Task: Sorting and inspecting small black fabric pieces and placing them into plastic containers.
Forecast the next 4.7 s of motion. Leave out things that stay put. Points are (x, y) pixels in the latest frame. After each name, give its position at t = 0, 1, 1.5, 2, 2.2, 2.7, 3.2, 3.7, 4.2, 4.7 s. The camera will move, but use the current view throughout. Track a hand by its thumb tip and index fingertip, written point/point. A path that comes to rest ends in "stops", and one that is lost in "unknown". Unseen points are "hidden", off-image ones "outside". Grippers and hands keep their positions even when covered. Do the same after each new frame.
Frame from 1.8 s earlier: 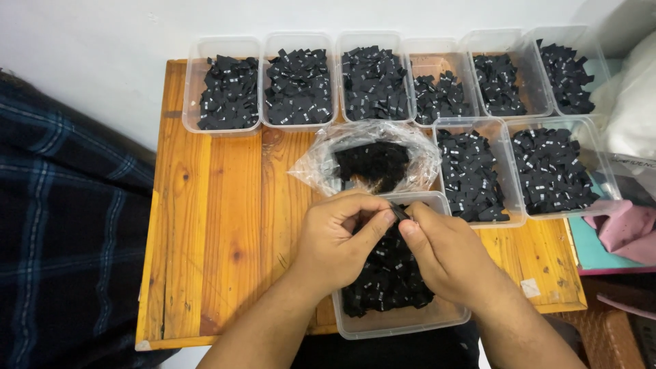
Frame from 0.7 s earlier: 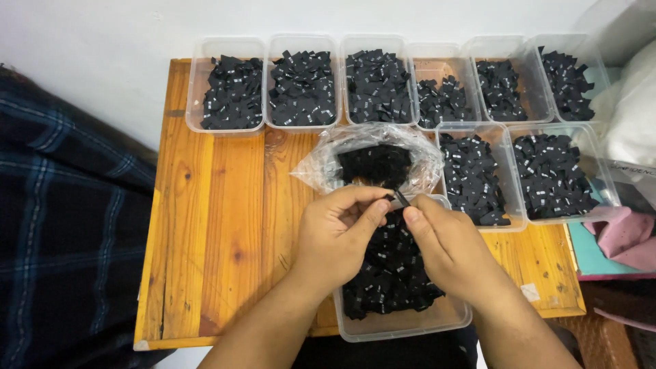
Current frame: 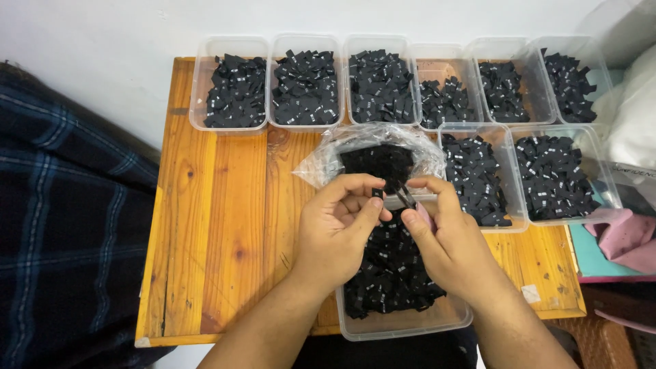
pink-handled thread snips: (416, 206) (416, 206) (416, 205) (416, 206) (419, 209) (415, 221) stops
small black fabric label: (377, 194) (385, 198) (385, 192) (385, 196) (388, 197) (399, 209) (401, 209) (401, 209) (400, 207) (397, 205)
left hand: (378, 199)/(383, 185) (385, 202)/(385, 195) (382, 198)/(381, 190) (382, 199)/(382, 191) (384, 200)/(381, 190) (399, 217)/(395, 199) stops
right hand: (410, 215)/(413, 186) (408, 215)/(413, 188) (410, 217)/(417, 186) (414, 217)/(413, 173) (413, 211)/(401, 193) (413, 233)/(404, 224) (414, 231)/(404, 228) (414, 230)/(407, 232) (413, 229)/(406, 230) (410, 227)/(410, 234)

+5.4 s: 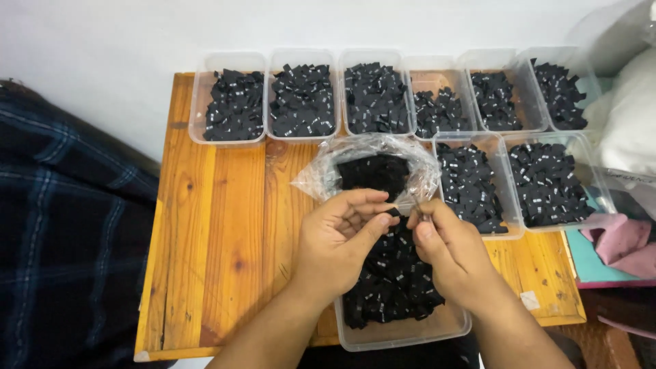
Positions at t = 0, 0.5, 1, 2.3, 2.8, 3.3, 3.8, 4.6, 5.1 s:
pink-handled thread snips: (424, 217) (445, 220) (511, 204) (446, 225) (445, 223) (443, 226) (438, 227) stops
small black fabric label: (394, 212) (408, 224) hidden hidden hidden hidden hidden hidden hidden
left hand: (389, 219)/(388, 198) (399, 231)/(400, 196) (379, 222)/(383, 215) (236, 118)/(238, 122) (238, 141)/(251, 139) (230, 117)/(244, 130) (248, 114)/(255, 94) (388, 237)/(395, 239) (396, 248)/(395, 246)
right hand: (422, 225)/(412, 232) (419, 222)/(417, 216) (478, 199)/(475, 202) (422, 233)/(416, 214) (423, 226)/(407, 212) (422, 226)/(409, 215) (418, 228)/(405, 214) (418, 220)/(408, 206) (415, 226)/(407, 211)

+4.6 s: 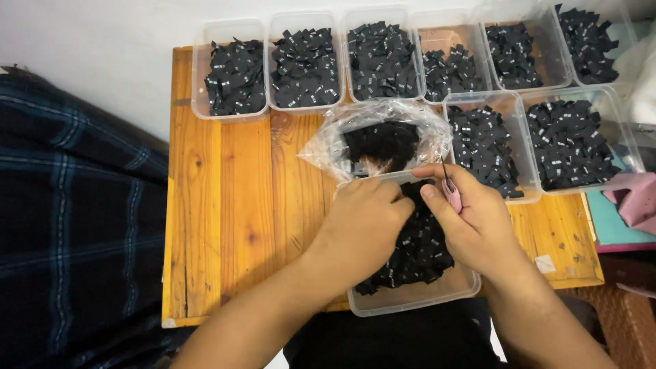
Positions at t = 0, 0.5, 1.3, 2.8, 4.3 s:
pink-handled thread snips: (451, 189) (448, 193) (451, 206) (422, 202) (415, 208)
small black fabric label: hidden hidden (411, 201) (393, 186) (395, 196)
left hand: (397, 207)/(405, 210) (405, 218)/(404, 217) (408, 204)/(404, 208) (388, 186)/(393, 182) (392, 200)/(397, 203)
right hand: (427, 189)/(417, 175) (425, 195)/(416, 180) (420, 210)/(419, 207) (412, 211)/(419, 208) (412, 215)/(418, 219)

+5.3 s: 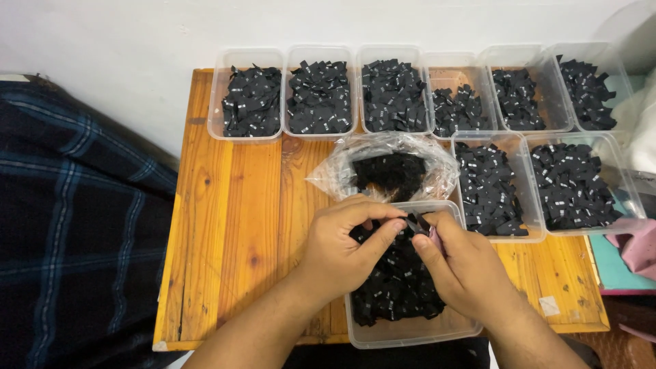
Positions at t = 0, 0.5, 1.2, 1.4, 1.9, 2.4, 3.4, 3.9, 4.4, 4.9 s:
left hand: (402, 221)/(405, 220) (402, 223)/(408, 219) (404, 222)/(402, 221) (404, 223)/(404, 223) (405, 223)/(404, 225) (397, 222)/(397, 191) (401, 232)/(407, 199) stops
right hand: (420, 240)/(421, 233) (421, 240)/(422, 233) (420, 241)/(419, 231) (420, 241)/(421, 232) (421, 240)/(421, 238) (424, 242)/(416, 235) (420, 248)/(416, 248) (420, 247)/(416, 249) (420, 246)/(417, 249) (427, 239)/(421, 236)

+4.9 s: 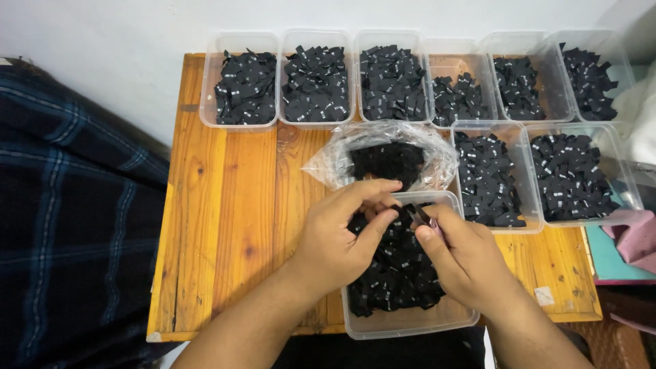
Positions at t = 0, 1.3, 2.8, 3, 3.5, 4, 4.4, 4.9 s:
pink-handled thread snips: (426, 220) (435, 235) (438, 230) (425, 226) (419, 230) stops
small black fabric label: (399, 210) (405, 230) (396, 209) (395, 209) (395, 212) (396, 214) stops
left hand: (392, 214)/(400, 189) (398, 228)/(404, 233) (390, 212)/(392, 216) (387, 210)/(392, 216) (390, 212)/(395, 220) (391, 214)/(396, 222) stops
right hand: (424, 230)/(419, 226) (411, 239)/(414, 233) (414, 239)/(413, 221) (415, 236)/(409, 218) (414, 239)/(413, 236) (412, 243)/(413, 239) stops

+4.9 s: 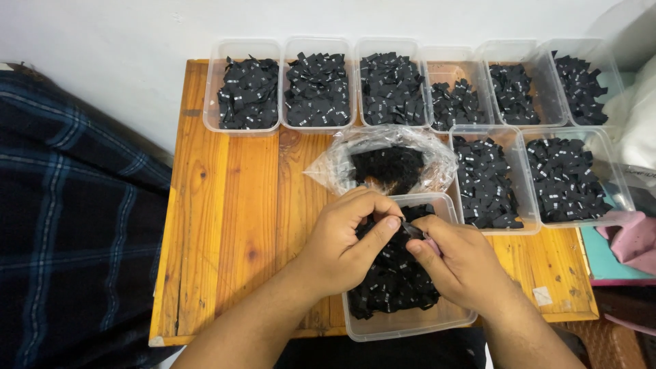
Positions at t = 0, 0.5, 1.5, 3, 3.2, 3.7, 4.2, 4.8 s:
right hand: (412, 244)/(411, 241) (420, 238)/(419, 235) (418, 239)/(417, 238) (420, 238)/(414, 235) stops

